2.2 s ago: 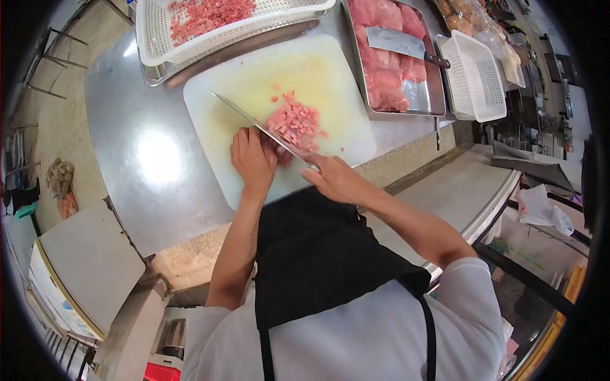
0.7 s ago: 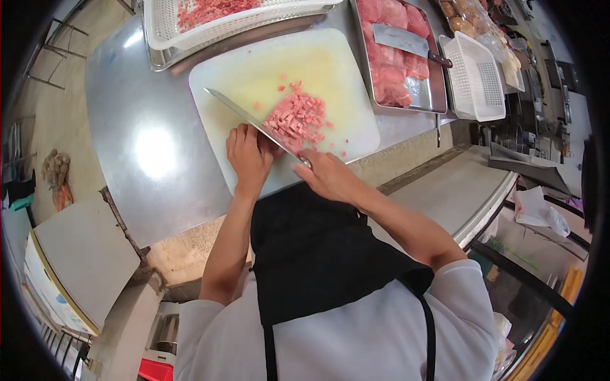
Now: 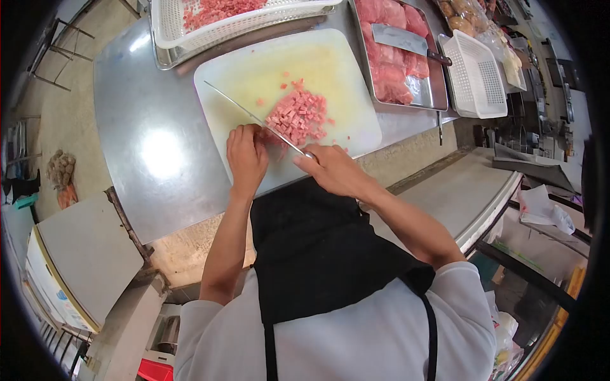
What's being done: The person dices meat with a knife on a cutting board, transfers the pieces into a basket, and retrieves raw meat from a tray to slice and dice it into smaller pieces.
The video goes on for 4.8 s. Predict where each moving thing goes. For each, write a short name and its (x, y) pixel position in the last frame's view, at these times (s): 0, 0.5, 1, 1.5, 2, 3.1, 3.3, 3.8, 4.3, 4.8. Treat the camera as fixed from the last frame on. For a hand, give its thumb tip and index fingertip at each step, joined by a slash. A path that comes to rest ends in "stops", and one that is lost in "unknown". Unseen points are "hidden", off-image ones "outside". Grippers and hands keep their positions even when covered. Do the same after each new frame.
cleaver with light wooden handle: (264, 124) (259, 127) (259, 131) (253, 130) (269, 134) (359, 114) (334, 109) (334, 108) (337, 23) (315, 88)
pile of diced meat: (298, 115) (298, 115) (298, 115) (298, 115) (298, 115) (300, 109) (301, 107) (317, 92) outside (236, 4)
left hand: (258, 140)/(258, 130) (255, 144)/(257, 136) (253, 146)/(255, 141) (252, 147)/(254, 142) (230, 138)/(218, 132) (329, 132)/(319, 94) (335, 123)/(323, 90) (343, 100)/(333, 72) outside (273, 14)/(263, 20)
right hand: (296, 158)/(306, 160) (292, 162)/(301, 164) (292, 168)/(306, 176) (287, 162)/(302, 176) (313, 181)/(322, 169) (380, 155)/(371, 153) (351, 155)/(345, 157) (359, 157)/(352, 162) (374, 76)/(364, 82) (355, 135)/(354, 117)

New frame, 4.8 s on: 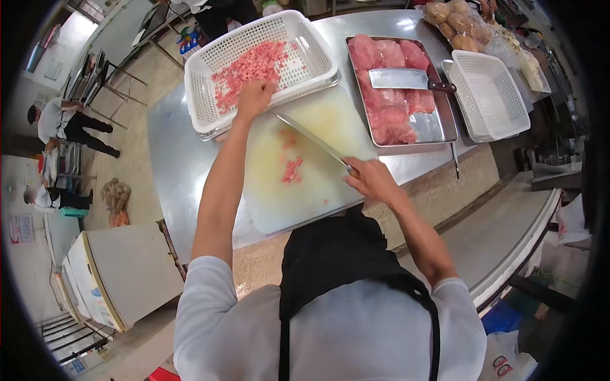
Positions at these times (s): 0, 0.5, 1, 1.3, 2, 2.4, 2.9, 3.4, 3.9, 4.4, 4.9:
cleaver with light wooden handle: (317, 142) (351, 166) (347, 168) (303, 178) (405, 95) (410, 98) stops
white cutting board: (303, 160) (303, 160) (303, 160) (303, 160) (303, 160) (303, 160) (303, 160) (303, 158) (298, 166) (282, 196) (308, 217)
left hand: (274, 83)/(271, 88) (315, 213)/(295, 178) (303, 173)/(284, 148) (302, 165)/(282, 150) (227, 52)/(226, 52) (282, 165)/(282, 162) (264, 119)/(262, 116) (250, 204)/(242, 201) (235, 200)/(246, 207) (210, 251)/(223, 234) (219, 267)/(237, 243)
right hand: (348, 179)/(347, 164) (371, 209)/(367, 204) (362, 206)/(357, 204) (314, 214)/(314, 215) (413, 137)/(418, 123) (416, 132)/(422, 119) (376, 175)/(383, 162) (375, 172)/(381, 158) (390, 178)/(386, 176) (374, 184)/(364, 169) (341, 147)/(326, 152)

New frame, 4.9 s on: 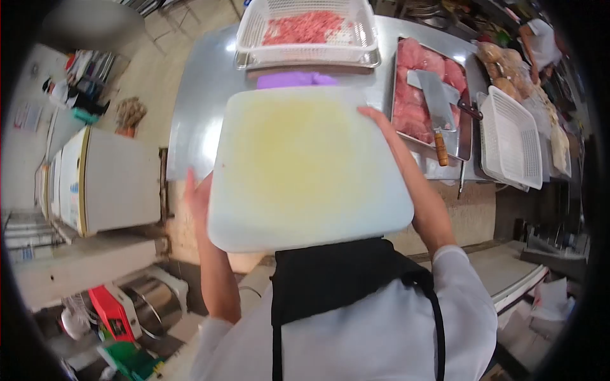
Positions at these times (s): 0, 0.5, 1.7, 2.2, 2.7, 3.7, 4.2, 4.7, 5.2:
cleaver with light wooden handle: (437, 105) (437, 105) (437, 105) (437, 105) (437, 105) (437, 105) (440, 104) (333, 106) (334, 111)
white cutting board: (307, 164) (301, 175) (238, 147) (294, 117) (320, 113) (328, 113) stops
purple cloth: (297, 82) (297, 82) (334, 119) (314, 168) stops
left hand: (205, 169)/(231, 155) (242, 197)/(248, 181) (204, 195)/(201, 178) (266, 148)/(263, 133) (312, 142)/(311, 128) (309, 130)/(312, 140) (370, 138)/(371, 143) (336, 106)/(337, 110) (398, 100)/(396, 87)
right hand: (362, 103)/(346, 108) (410, 142)/(371, 140) (370, 74)/(377, 72) (363, 97)/(359, 96) (388, 108)/(387, 102) (463, 151)/(466, 151) (440, 139)/(449, 133) (351, 151)/(356, 140) (463, 113)/(467, 106)

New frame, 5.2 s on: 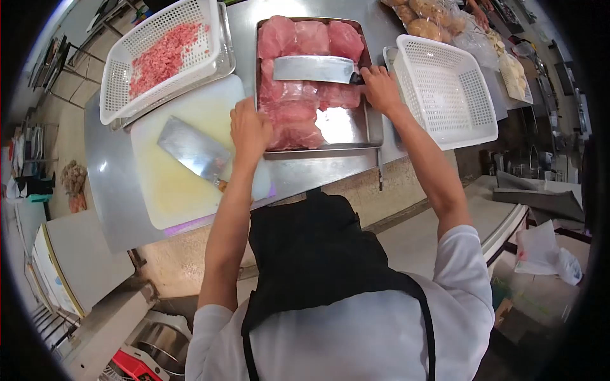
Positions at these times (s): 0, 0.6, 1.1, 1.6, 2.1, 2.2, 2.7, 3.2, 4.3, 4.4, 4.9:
knife with dark handle: (329, 70) (351, 118) (352, 115) (359, 98) (360, 82) (360, 81) (354, 89) (354, 76) (339, 54) (341, 62) (336, 79)
slab of raw meat: (293, 125) (293, 125) (293, 125) (286, 122) (284, 120) (283, 118) (283, 119) (286, 118) (305, 75) stops
left hand: (258, 113)/(251, 98) (259, 83)/(259, 75) (279, 107)/(278, 102) (307, 91)/(301, 85) (310, 148)/(297, 106) (303, 149)/(296, 106) (291, 146)/(291, 115) (291, 143)/(295, 106) (290, 73)/(284, 61) (289, 72)/(285, 61) (294, 75)/(289, 61)
right hand: (362, 86)/(366, 74) (377, 156)/(385, 160) (380, 133)/(384, 136) (384, 99)/(390, 96) (372, 62)/(388, 74) (373, 63)/(388, 75) (372, 81)/(382, 80) (360, 56)/(384, 62) (351, 99)/(357, 81) (352, 102)/(358, 84) (346, 112)/(352, 96)

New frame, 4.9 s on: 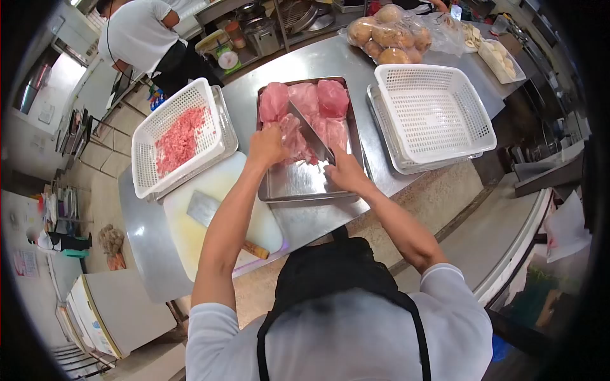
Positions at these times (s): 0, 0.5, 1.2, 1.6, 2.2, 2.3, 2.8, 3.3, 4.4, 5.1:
cleaver with light wooden handle: (210, 213) (210, 213) (210, 213) (210, 213) (206, 224) (208, 224) (214, 221) (212, 224) (195, 219) (189, 212)
knife with dark handle: (315, 140) (325, 133) (310, 140) (336, 132) stops
slab of raw meat: (291, 140) (273, 144) (282, 160) (223, 197) (191, 232) (191, 232) (190, 227) (220, 228) (228, 224) (229, 223)
left hand: (280, 146)/(275, 134) (273, 146)/(268, 134) (285, 169)/(278, 146) (224, 207)/(210, 187) (187, 258)/(186, 244) (182, 257)/(179, 243) (173, 236)/(162, 232) (204, 230)/(204, 215) (212, 226)/(207, 216) (210, 225)/(205, 214)
right hand: (329, 167)/(331, 151) (325, 175)/(329, 170) (326, 171)/(327, 169) (345, 168)/(342, 146) (243, 250)/(232, 229) (251, 246)/(237, 226) (256, 250)/(260, 234) (243, 245)/(253, 241) (231, 245)/(239, 239) (218, 235)/(226, 227)

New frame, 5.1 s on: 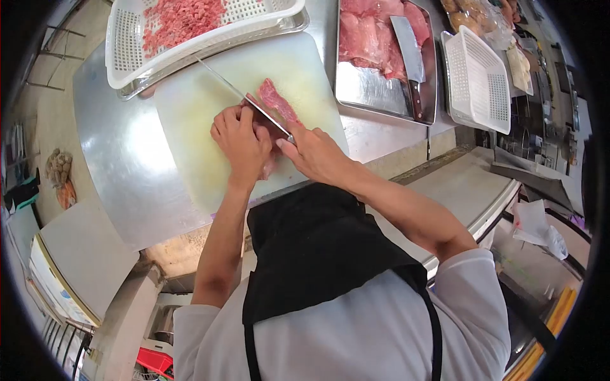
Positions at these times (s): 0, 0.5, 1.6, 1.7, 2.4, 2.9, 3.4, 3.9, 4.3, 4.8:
cleaver with light wooden handle: (254, 104) (288, 151) (205, 118) (188, 146) (187, 119) (176, 163) (187, 163) (168, 161) (178, 160) (168, 161)
left hand: (256, 127)/(250, 109) (227, 109)/(224, 100) (249, 76)/(240, 78) (251, 74)/(239, 79) (237, 81)/(229, 84) (250, 95)/(237, 101) (235, 88)/(224, 90) (241, 97)/(230, 100) (226, 89)/(217, 90) (238, 101)/(225, 104)
right hand: (284, 144)/(292, 132) (307, 169)/(313, 160) (293, 165)/(298, 152) (302, 176)/(307, 164) (287, 167)/(291, 153) (299, 193)/(308, 181) (289, 172)/(295, 160) (293, 190)/(301, 178) (284, 173)/(288, 158) (290, 192)/(299, 181)

